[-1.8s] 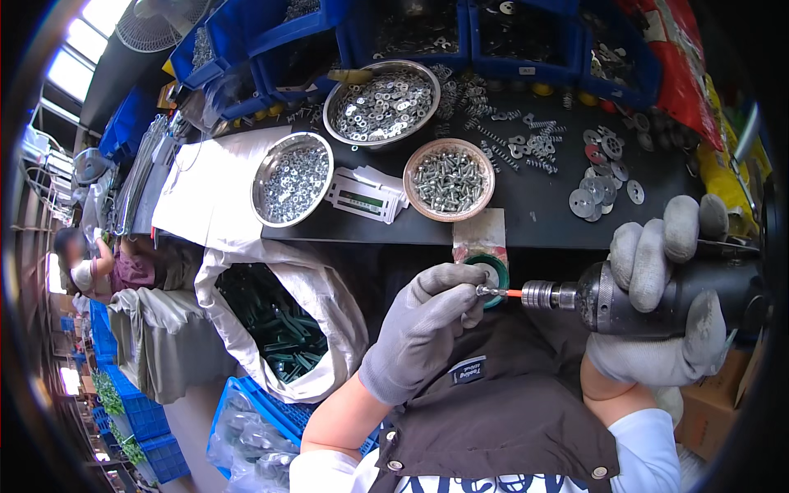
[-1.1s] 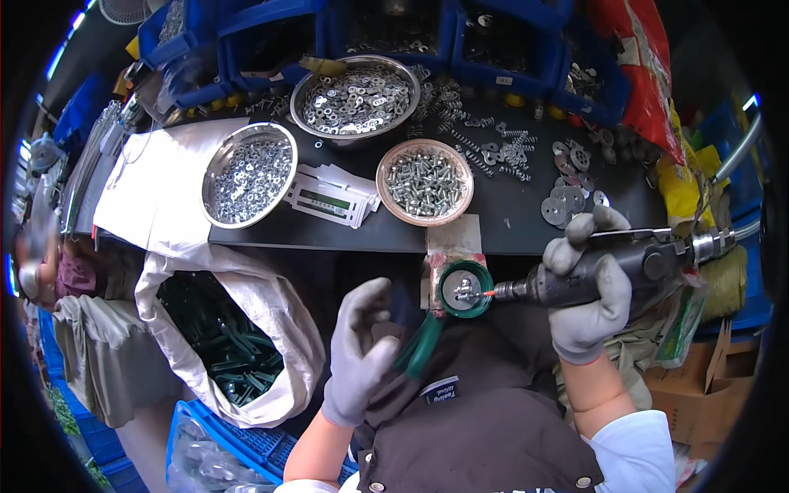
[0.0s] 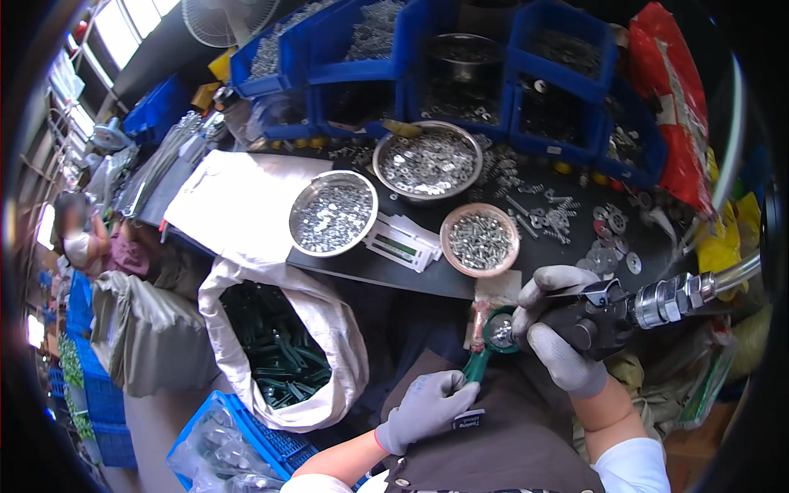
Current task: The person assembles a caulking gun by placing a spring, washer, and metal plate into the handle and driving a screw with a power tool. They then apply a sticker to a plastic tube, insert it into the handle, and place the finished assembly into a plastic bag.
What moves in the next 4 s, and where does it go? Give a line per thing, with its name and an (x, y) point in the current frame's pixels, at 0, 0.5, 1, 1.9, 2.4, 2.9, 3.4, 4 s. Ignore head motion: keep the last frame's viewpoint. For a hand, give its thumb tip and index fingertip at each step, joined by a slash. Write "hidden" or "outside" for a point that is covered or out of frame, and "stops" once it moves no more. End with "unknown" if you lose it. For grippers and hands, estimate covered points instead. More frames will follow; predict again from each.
black pneumatic screwdriver: (586, 323) (616, 277) (678, 313) hidden hidden hidden hidden hidden
round gray plunger disc: hidden hidden hidden hidden hidden hidden (530, 314) (502, 328)
left hand: (473, 387)/(458, 404) (480, 379)/(458, 382) (412, 173)/(399, 174) (489, 324)/(491, 313) (509, 331)/(509, 311) (355, 207)/(354, 204) (331, 200)/(327, 196) (483, 332)/(492, 317)
right hand: (530, 332)/(542, 279) (577, 296)/(582, 234) (657, 315)/(668, 307) (642, 220)/(643, 207) unknown

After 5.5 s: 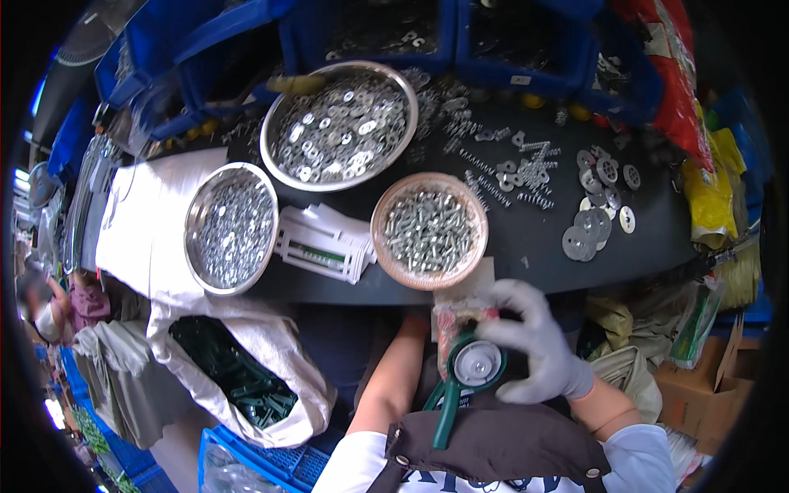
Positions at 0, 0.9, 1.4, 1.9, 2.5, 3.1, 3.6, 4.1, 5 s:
green caulking gun handle: (466, 376) hidden hidden hidden (420, 325) hidden hidden (327, 311) (474, 341)
round gray plunger disc: hidden hidden hidden hidden (251, 163) hidden hidden hidden (569, 174)
hooked metal plunger rod: hidden hidden hidden hidden (359, 255) hidden hidden hidden (512, 257)
left hand: (401, 279)/(406, 267) (614, 223)/(617, 221) (674, 260)/(676, 259) (675, 290)/(676, 286) (531, 308)/(535, 303) (644, 347)/(642, 350) (538, 251)/(541, 249) (372, 322)/(379, 315) (491, 338)/(469, 290)
right hand: (501, 381)/(491, 349) (480, 383)/(495, 357) (425, 370)/(435, 329) (478, 380)/(445, 262) (702, 308)/(717, 286) (561, 427)/(562, 432) (548, 420)/(557, 423) (544, 428)/(545, 427) unknown

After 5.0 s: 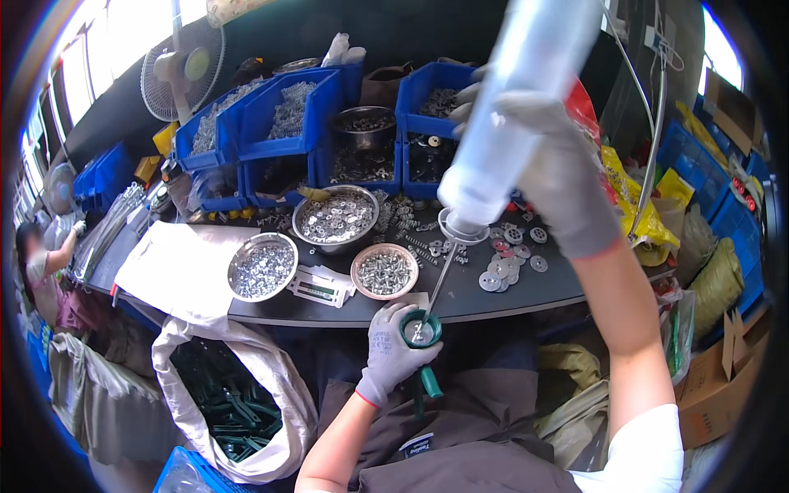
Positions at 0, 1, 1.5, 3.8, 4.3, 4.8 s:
green caulking gun handle: (422, 345) (419, 396) (380, 364) hidden hidden hidden
hooked metal plunger rod: (439, 283) hidden hidden (175, 413) (183, 413) (219, 448)
translucent plastic tube: (518, 105) (613, 260) (445, 314) (387, 331) (390, 332) (357, 269)
left hand: (436, 345)/(414, 310) (453, 430)/(491, 388) (364, 347)/(361, 296) (307, 396)/(292, 357) (323, 396)/(310, 352) (321, 385)/(279, 339)
right hand: (522, 126)/(487, 109) (577, 342)/(538, 320) (523, 352)/(526, 340) unknown

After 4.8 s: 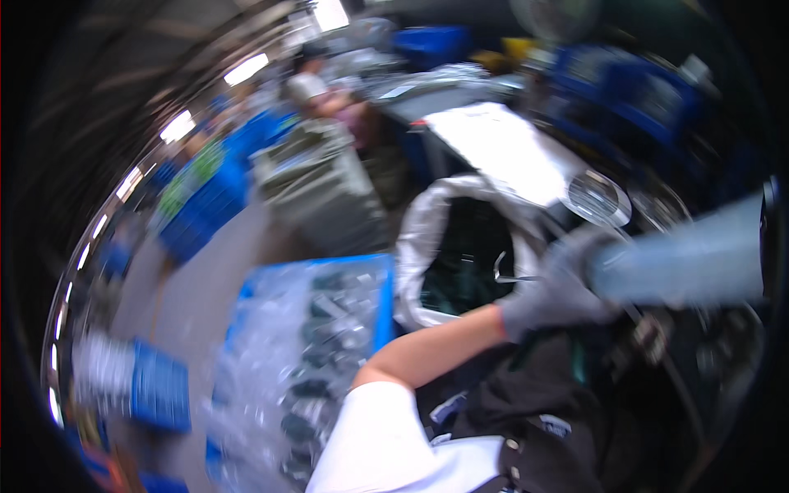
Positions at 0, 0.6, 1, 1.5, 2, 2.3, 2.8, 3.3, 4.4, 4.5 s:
green caulking gun handle: hidden (632, 325) (628, 337) (643, 450) stops
hooked metal plunger rod: (512, 276) (628, 388) (644, 413) (653, 468) stops
translucent plastic tube: (684, 261) (546, 141) (546, 185) (584, 379) (592, 393) (592, 393) (592, 393) (592, 393) (585, 389) (584, 389)
green tube end cap: hidden (512, 30) (505, 73) (530, 309) (558, 323) stops
green and white sticker: hidden hidden hidden hidden (639, 244) (634, 251) (655, 240) (645, 287) (611, 383) (610, 383)
left hand: (619, 310)/(628, 252) (620, 254)/(650, 243) (579, 186)/(618, 190) (611, 399)/(613, 410) (628, 350)/(635, 335) (624, 302)/(627, 272) (632, 287)/(635, 268) (635, 322)/(639, 323) (562, 353)/(583, 327) (561, 362)/(585, 338)

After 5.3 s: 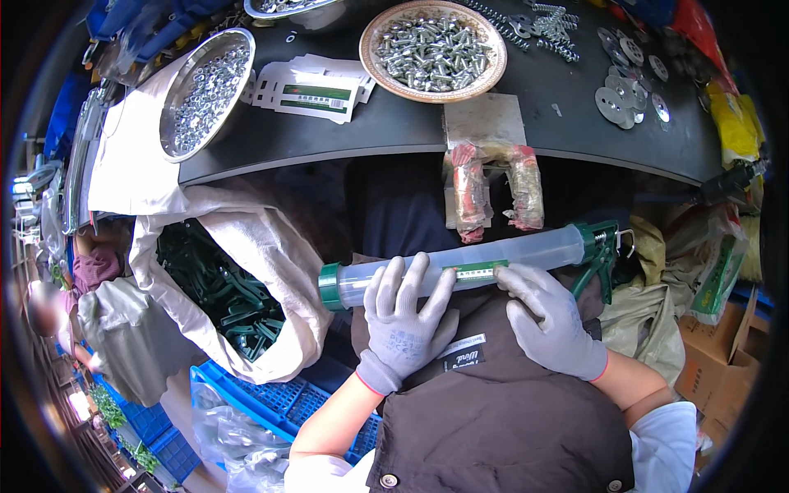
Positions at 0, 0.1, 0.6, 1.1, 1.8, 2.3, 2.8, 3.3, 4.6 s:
green caulking gun handle: (598, 250) (598, 250) (584, 262) (662, 228) hidden outside (245, 122) (183, 194) (113, 126)
hooked metal plunger rod: (626, 240) (626, 240) (652, 233) (682, 222) hidden hidden (196, 91) (157, 179) (94, 159)
translucent plastic tube: (459, 267) (462, 268) (455, 268) (491, 284) (437, 247) (484, 119) (463, 194) (361, 219) (321, 89)
green tube end cap: (330, 286) (331, 287) (332, 289) (335, 350) (383, 478) (537, 357) hidden hidden (594, 242)
green and white sticker: (478, 270) (480, 270) (484, 294) (489, 320) hidden hidden hidden hidden hidden
clear plastic bag: hidden hidden hidden hidden hidden (123, 165) (123, 165) (133, 160) (84, 202)
left hand: (449, 315)/(453, 274) (448, 314)/(455, 275) (503, 295)/(514, 244) (494, 334)/(467, 279) (483, 388)/(465, 253) (183, 194)/(155, 167) (181, 187)/(178, 192) (171, 176)/(176, 172) (81, 215)/(72, 218)
right hand: (514, 308)/(502, 273) (514, 307)/(502, 273) (574, 267)/(565, 212) (583, 267)/(577, 242) (608, 304)/(759, 242) (496, 276)/(499, 202) (534, 363)/(512, 257) (403, 355)/(400, 270) (323, 50)/(297, 142)

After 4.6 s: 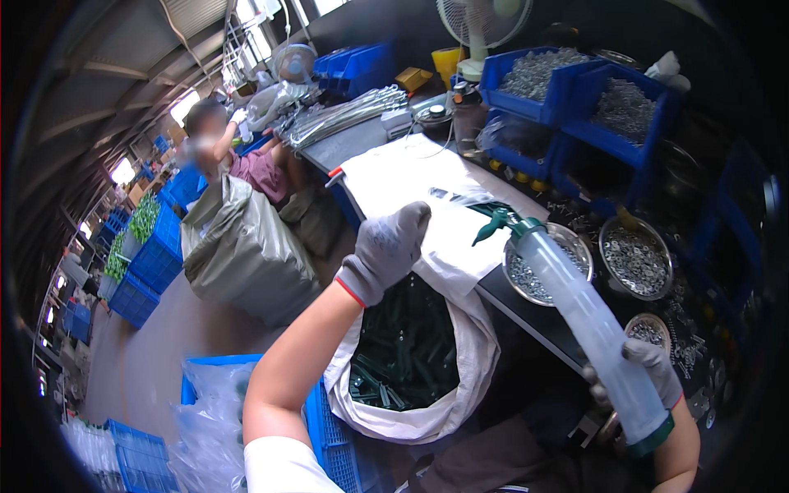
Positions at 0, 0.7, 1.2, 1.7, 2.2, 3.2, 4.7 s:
green caulking gun handle: (508, 222) (499, 238) (506, 234) (418, 430) hidden hidden hidden
translucent plastic tube: (594, 327) (554, 362) (565, 372) hidden hidden hidden hidden
clear plastic bag: (444, 222) (466, 249) (545, 361) (478, 462) hidden outside hidden
left hand: (426, 219)/(420, 211) (439, 158)/(442, 159) outside/(625, 491) (553, 467)/(580, 451) unknown
right hand: (633, 340)/(589, 354) (550, 446)/(588, 384) (584, 440)/(607, 367) (626, 393)/(629, 378) (526, 471)/(529, 477) (493, 474)/(493, 472) (638, 419)/(642, 415)

